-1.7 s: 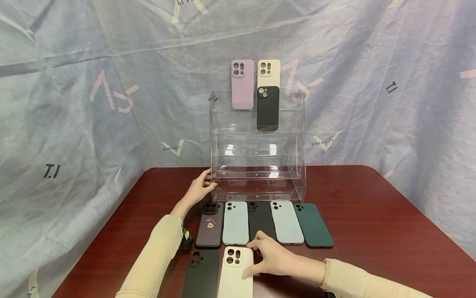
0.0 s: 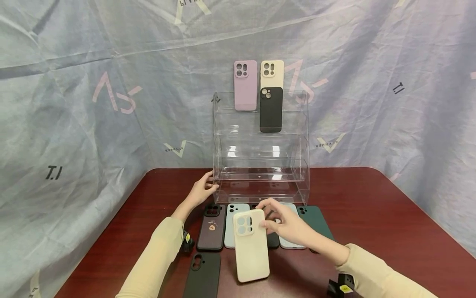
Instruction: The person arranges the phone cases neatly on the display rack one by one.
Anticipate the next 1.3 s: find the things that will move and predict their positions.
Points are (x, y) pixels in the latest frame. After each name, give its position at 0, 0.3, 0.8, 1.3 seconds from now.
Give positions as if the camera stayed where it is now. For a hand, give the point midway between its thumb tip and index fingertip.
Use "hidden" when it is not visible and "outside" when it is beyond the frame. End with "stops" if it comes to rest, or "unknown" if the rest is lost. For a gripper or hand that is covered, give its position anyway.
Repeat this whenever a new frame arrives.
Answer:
cream phone case: (251, 245) (256, 223) (263, 178) (263, 138)
right hand: (260, 217) (267, 196) (276, 153) (278, 114)

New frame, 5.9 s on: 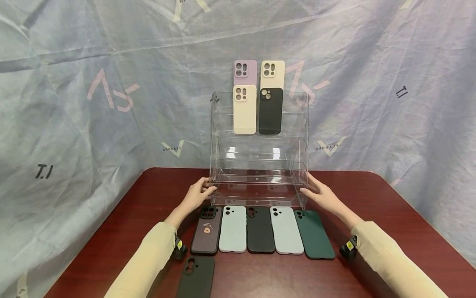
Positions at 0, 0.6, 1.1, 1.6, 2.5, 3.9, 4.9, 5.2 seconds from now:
black phone case: (196, 283) (196, 283) (196, 283) (193, 287) (199, 267) (233, 185) (255, 137) (261, 128)
left hand: (217, 184) (204, 205) (193, 243) (193, 263) (203, 236) (229, 160) (247, 116) (252, 108)

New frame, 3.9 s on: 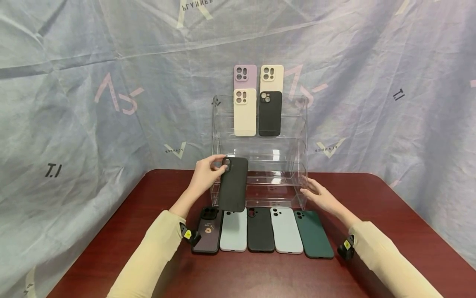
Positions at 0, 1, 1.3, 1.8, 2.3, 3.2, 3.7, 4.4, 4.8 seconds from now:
black phone case: (234, 185) (255, 138) (260, 130) (268, 133) (270, 136) stops
left hand: (229, 161) (247, 117) (252, 110) (262, 113) (265, 117) (253, 131) (237, 154) (211, 192) (206, 205)

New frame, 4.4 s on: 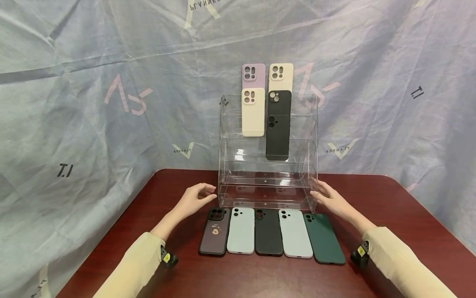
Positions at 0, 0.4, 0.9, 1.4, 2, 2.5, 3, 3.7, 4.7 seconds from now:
dark purple phone case with cartoon print: (215, 232) (215, 232) (213, 241) (212, 242) (201, 201) (205, 166) (222, 141) (244, 127) (251, 136)
left hand: (218, 193) (214, 206) (213, 218) (211, 220) (200, 180) (201, 148) (215, 122) (237, 113) (237, 130)

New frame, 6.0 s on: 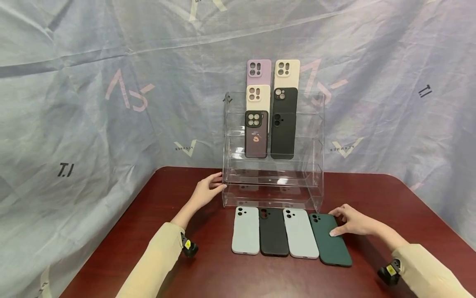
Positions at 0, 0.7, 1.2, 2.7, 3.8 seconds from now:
dark green phone case: (330, 239) (338, 232) (334, 202) (289, 158) (287, 165)
right hand: (333, 225) (344, 207) (347, 178) (301, 142) (312, 184)

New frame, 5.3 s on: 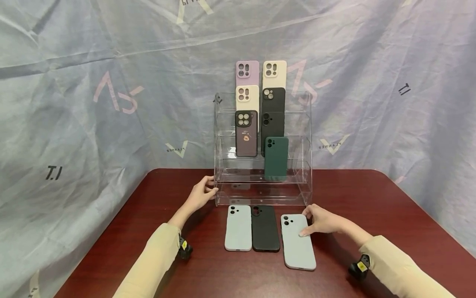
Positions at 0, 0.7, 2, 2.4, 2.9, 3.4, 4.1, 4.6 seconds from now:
light blue phone case: (298, 242) (299, 213) (248, 151) (245, 158) (249, 158) stops
right hand: (304, 225) (308, 190) (260, 134) (255, 139) (269, 146) (263, 184) (275, 220) (283, 221)

